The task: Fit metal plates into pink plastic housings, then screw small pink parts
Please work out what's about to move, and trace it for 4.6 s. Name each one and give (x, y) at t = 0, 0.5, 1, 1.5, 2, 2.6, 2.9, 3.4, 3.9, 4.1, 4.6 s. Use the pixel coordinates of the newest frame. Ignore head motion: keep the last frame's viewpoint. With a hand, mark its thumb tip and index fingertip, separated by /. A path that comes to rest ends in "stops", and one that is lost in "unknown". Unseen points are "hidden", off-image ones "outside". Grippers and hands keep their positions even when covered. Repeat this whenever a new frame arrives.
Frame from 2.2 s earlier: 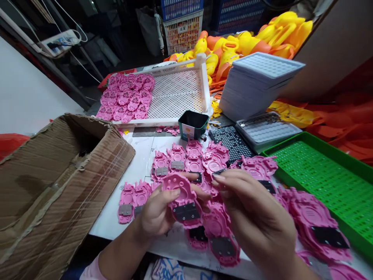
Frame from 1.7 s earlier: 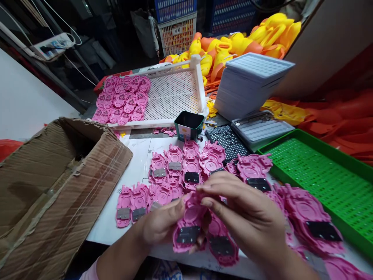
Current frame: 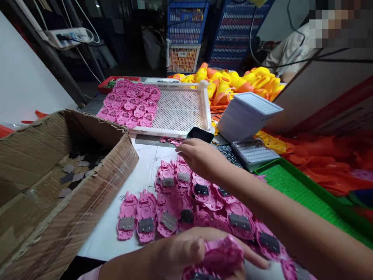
pink housing with dark plate: (214, 261) (209, 233) (200, 224) (216, 230) (217, 228) (216, 229) (212, 228) (209, 227) (209, 231) (210, 229) (171, 208)
left hand: (200, 235)/(273, 268) (173, 214)/(247, 241) (185, 191)/(223, 211) (212, 206)/(215, 199) (214, 207)/(213, 197) (215, 206)/(218, 213) (213, 207)/(213, 214) (218, 204)/(215, 208) (210, 203)/(215, 208) (211, 201)/(216, 205) (180, 192)/(174, 182)
right hand: (181, 153)/(179, 157) (149, 146)/(153, 148) (184, 156)/(183, 154) (235, 210)/(234, 202) (236, 209)/(232, 202) (233, 212)/(229, 208) (228, 215)/(228, 211) (227, 217)/(224, 211) (235, 228)/(232, 214) (236, 228)/(232, 210) (245, 237)/(241, 217)

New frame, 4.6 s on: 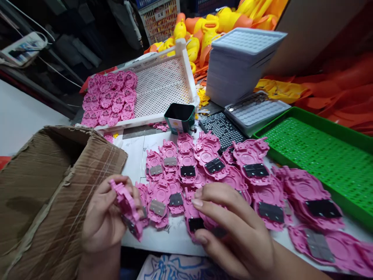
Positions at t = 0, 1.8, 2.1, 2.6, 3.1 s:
pink housing with dark plate: (127, 208) (158, 167) hidden hidden hidden
pink housing with grey plate: (326, 248) (326, 248) (344, 242) (343, 254) (343, 253)

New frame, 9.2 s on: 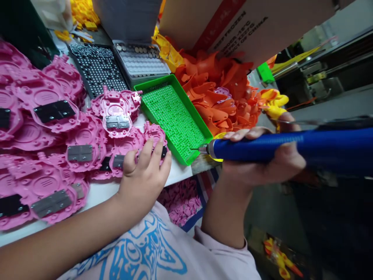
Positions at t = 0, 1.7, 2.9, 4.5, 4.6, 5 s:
blue electric screwdriver: (286, 149) (228, 169) (246, 155) (253, 170) (246, 174) (225, 170)
pink housing with black plate: (156, 140) (167, 180) stops
left hand: (161, 167)/(169, 156) (166, 200)/(170, 195) stops
right hand: (285, 143)/(284, 121) (261, 185)/(245, 141) (296, 146)/(282, 123) (316, 175)/(287, 132) (312, 192)/(280, 142) (258, 181)/(238, 145)

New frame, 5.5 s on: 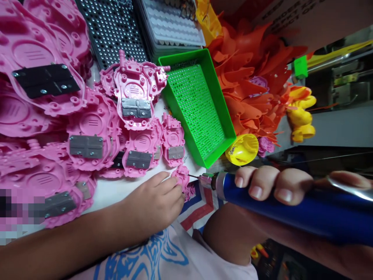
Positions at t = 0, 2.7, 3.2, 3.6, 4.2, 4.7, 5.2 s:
blue electric screwdriver: hidden hidden (292, 209) (272, 204) (298, 206) (342, 166) (329, 158)
left hand: (181, 200)/(182, 199) (176, 196)/(172, 203) (178, 211)/(175, 198) (177, 196)/(175, 199) (177, 200)/(178, 198) (179, 183)/(182, 173) (177, 184)/(182, 167)

